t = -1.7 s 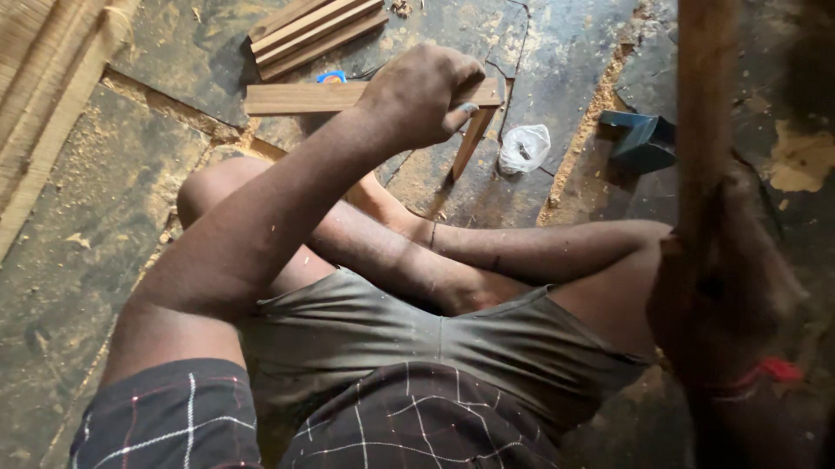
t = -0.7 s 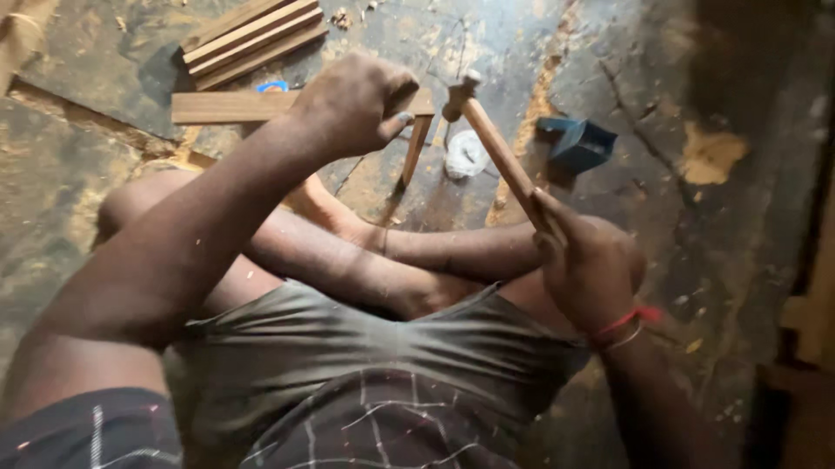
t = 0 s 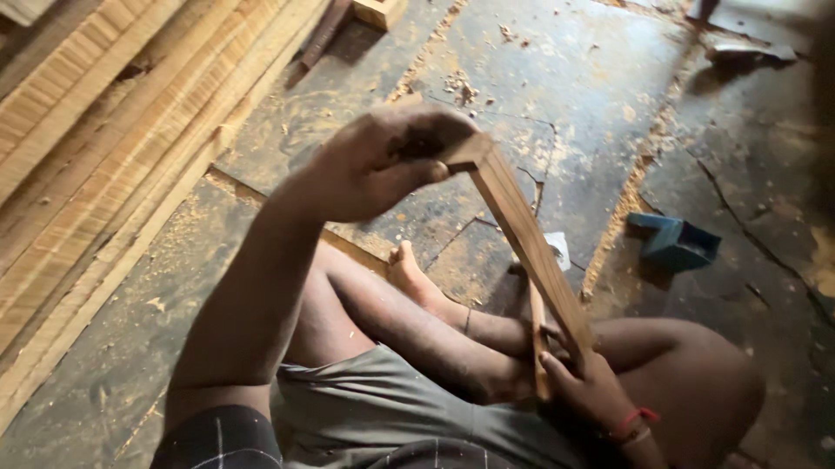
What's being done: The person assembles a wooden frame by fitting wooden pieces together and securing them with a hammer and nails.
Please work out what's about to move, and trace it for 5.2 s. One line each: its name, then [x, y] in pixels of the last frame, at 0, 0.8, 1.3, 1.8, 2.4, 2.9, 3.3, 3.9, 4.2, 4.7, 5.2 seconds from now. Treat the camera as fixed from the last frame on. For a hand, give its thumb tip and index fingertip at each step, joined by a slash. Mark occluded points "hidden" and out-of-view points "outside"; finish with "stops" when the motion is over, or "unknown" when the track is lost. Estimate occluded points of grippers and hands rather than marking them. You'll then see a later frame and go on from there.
L-shaped wooden frame: [489, 176] [523, 224] [523, 229] [522, 227] [523, 230] [525, 233] [523, 234] [499, 144] [437, 204] [488, 188] [494, 173]
left hand: [451, 177]/[473, 141] [510, 238]/[529, 211] [506, 235]/[517, 218] [505, 232]/[523, 215] [507, 234]/[525, 219] [507, 235]/[528, 220] [505, 239]/[526, 222] [487, 167]/[489, 137] [491, 149]/[479, 119] [453, 124]/[455, 106] [440, 118]/[443, 107]
right hand: [545, 357]/[547, 328] [546, 270]/[563, 236] [539, 240]/[550, 229] [544, 244]/[553, 229] [540, 255]/[552, 242] [544, 253]/[553, 245] [542, 254]/[549, 241] [525, 250]/[561, 202] [510, 253]/[517, 225] [516, 268]/[512, 229] [546, 245]/[539, 210]

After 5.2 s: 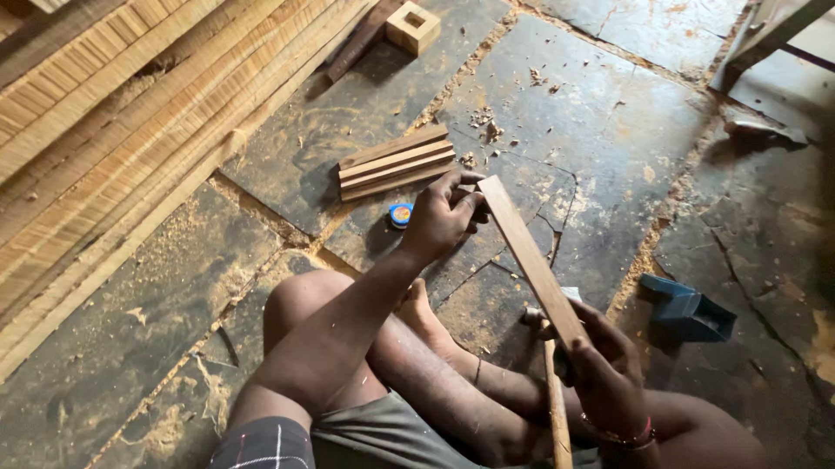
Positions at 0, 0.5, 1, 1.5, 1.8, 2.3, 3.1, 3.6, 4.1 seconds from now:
L-shaped wooden frame: [528, 258] [526, 242] [513, 250] [529, 248] [539, 244] [543, 240] [504, 246] [509, 248] [499, 226]
short wooden strip: [397, 169] [397, 169] [405, 164] [402, 166] [394, 99] [523, 310] [547, 315] [561, 316] [575, 316]
left hand: [481, 195]/[484, 185] [393, 189]/[391, 171] [381, 183]/[382, 176] [370, 181]/[371, 176] [399, 161]/[394, 151] [513, 320]/[516, 309] [540, 338]/[550, 305] [537, 322]/[523, 297] [563, 283]/[597, 282]
right hand: [577, 341]/[567, 301] [553, 348]/[554, 303] [561, 347]/[558, 309] [568, 342]/[566, 301] [546, 338]/[564, 293] [575, 323]/[596, 292] [568, 315]/[582, 292] [571, 312]/[587, 289] [573, 311]/[602, 280]

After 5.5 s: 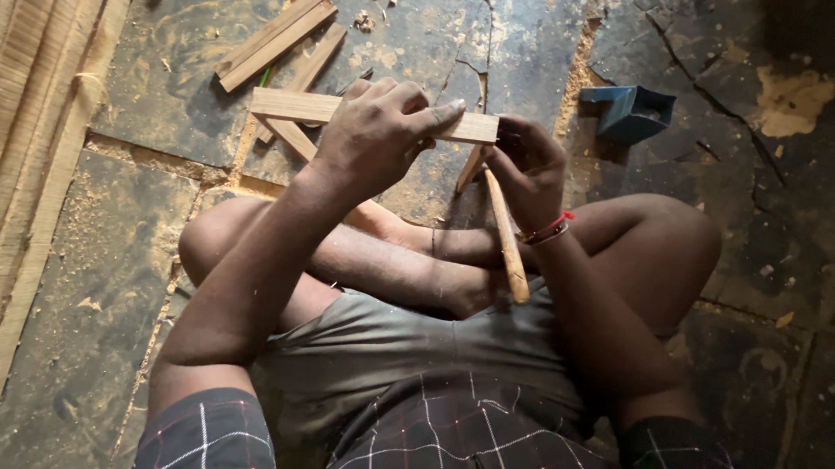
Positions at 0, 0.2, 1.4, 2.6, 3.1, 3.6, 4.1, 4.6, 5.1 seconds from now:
L-shaped wooden frame: [320, 109] [322, 114] [332, 114] [320, 124] [302, 148] [306, 166] [308, 109] [297, 115] [261, 118]
short wooden strip: [470, 168] [471, 170] [475, 168] [467, 151] [463, 160] [464, 161] [469, 167] [459, 166] [436, 149]
left hand: [436, 139]/[462, 109] [437, 139]/[465, 109] [441, 139]/[467, 110] [436, 137]/[434, 73] [425, 128]/[429, 91] [442, 167]/[442, 104] [442, 142]/[448, 109] [432, 134]/[440, 101] [406, 127]/[410, 82]
right hand: [488, 148]/[495, 122] [490, 147]/[498, 120] [489, 146]/[498, 117] [517, 143]/[509, 141] [518, 146]/[510, 144] [520, 146]/[520, 142] [489, 125]/[487, 120] [482, 106]/[485, 100] [457, 96]/[462, 80]

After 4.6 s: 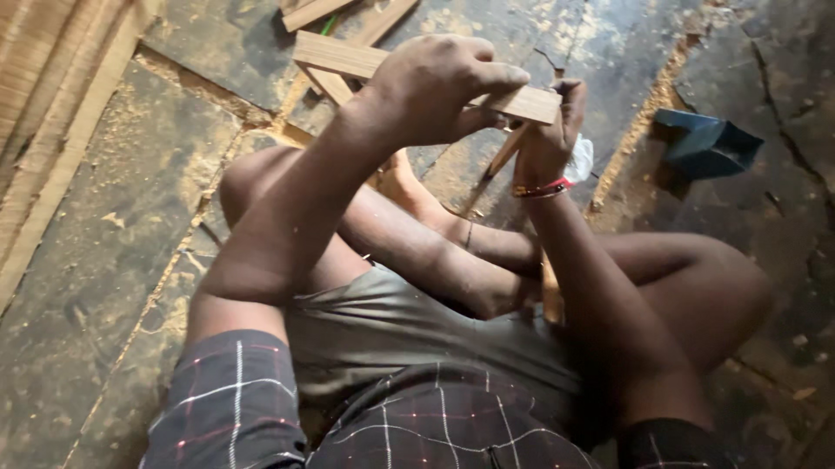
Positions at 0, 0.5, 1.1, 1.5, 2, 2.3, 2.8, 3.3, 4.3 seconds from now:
L-shaped wooden frame: [368, 63] [308, 51] [221, 23] outside outside [278, 62] [361, 158] [379, 150] [370, 135]
short wooden strip: [505, 151] [486, 128] [430, 117] [441, 102] [451, 93] [561, 76] stops
left hand: [503, 113]/[521, 80] [479, 100]/[496, 53] [421, 69]/[434, 27] [417, 54]/[422, 13] [411, 59]/[410, 9] outside/[277, 9] [385, 3]/[389, 19] [393, 15]/[387, 15] [368, 80]/[351, 37]
right hand: [547, 93]/[552, 88] [525, 78]/[536, 62] [454, 50]/[459, 45] [475, 54]/[481, 27] [477, 43]/[478, 16] [505, 37]/[511, 28] [502, 72]/[507, 70] [501, 106]/[503, 103] [463, 172]/[453, 159]

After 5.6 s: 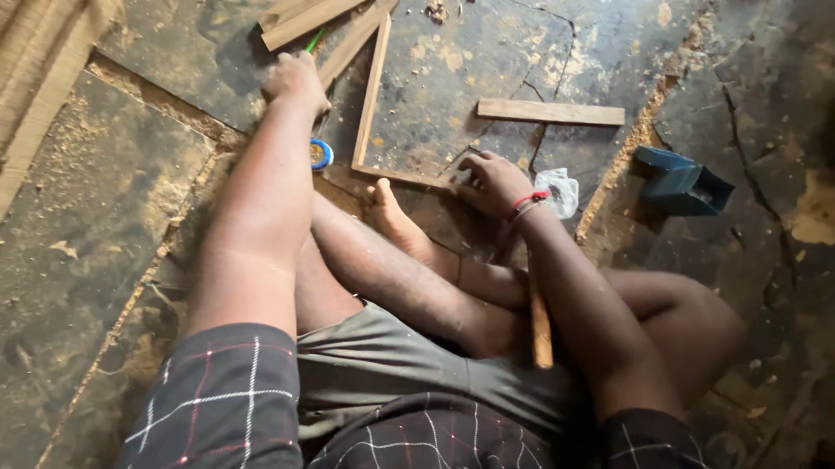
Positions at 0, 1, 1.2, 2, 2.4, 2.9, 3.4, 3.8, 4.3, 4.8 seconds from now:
L-shaped wooden frame: [360, 165] [360, 165] [360, 165] [360, 165] [360, 165] [360, 165] [360, 165] [360, 165] [360, 165] [349, 125]
short wooden strip: [350, 46] [449, 128] [443, 149] [432, 153] [436, 164] [435, 163] [429, 149] [428, 149] [424, 151] [430, 145]
left hand: [325, 105]/[302, 65] [397, 121]/[398, 117] [397, 137]/[401, 134] [369, 124]/[356, 108] [387, 154]/[390, 123] [384, 158]/[397, 151] [382, 147]/[393, 138] [380, 147]/[391, 135] [377, 146]/[385, 141] [390, 137]/[395, 133]
right hand: [457, 196]/[461, 173] [531, 131]/[540, 113] [496, 171]/[501, 150] [497, 168]/[497, 163] [503, 175]/[498, 168] [497, 174]/[490, 163] [489, 177]/[483, 166] [488, 180]/[480, 168] [493, 167]/[495, 156] [487, 162]/[486, 149]

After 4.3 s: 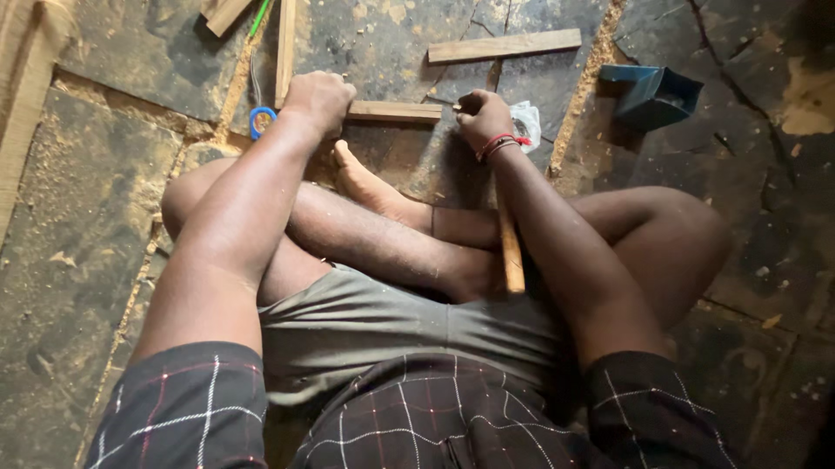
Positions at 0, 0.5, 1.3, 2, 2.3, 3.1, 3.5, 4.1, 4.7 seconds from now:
short wooden strip: [385, 111] [391, 103] [395, 101] [394, 95] [393, 92] [371, 97] [382, 105] [448, 44] [474, 20]
left hand: [333, 112]/[341, 106] [344, 101]/[349, 95] [346, 99]/[350, 93] [347, 92]/[352, 88] [347, 90]/[352, 88] [243, 30]/[225, 6] [236, 22]/outside [237, 23]/outside [233, 30]/outside
right hand: [460, 116]/[461, 104] [453, 111]/[450, 98] [470, 98]/[464, 90] [451, 116]/[450, 105] [451, 110]/[447, 97] [451, 99]/[442, 87] [455, 127]/[457, 121] [518, 73]/[521, 73] [532, 59]/[554, 35]

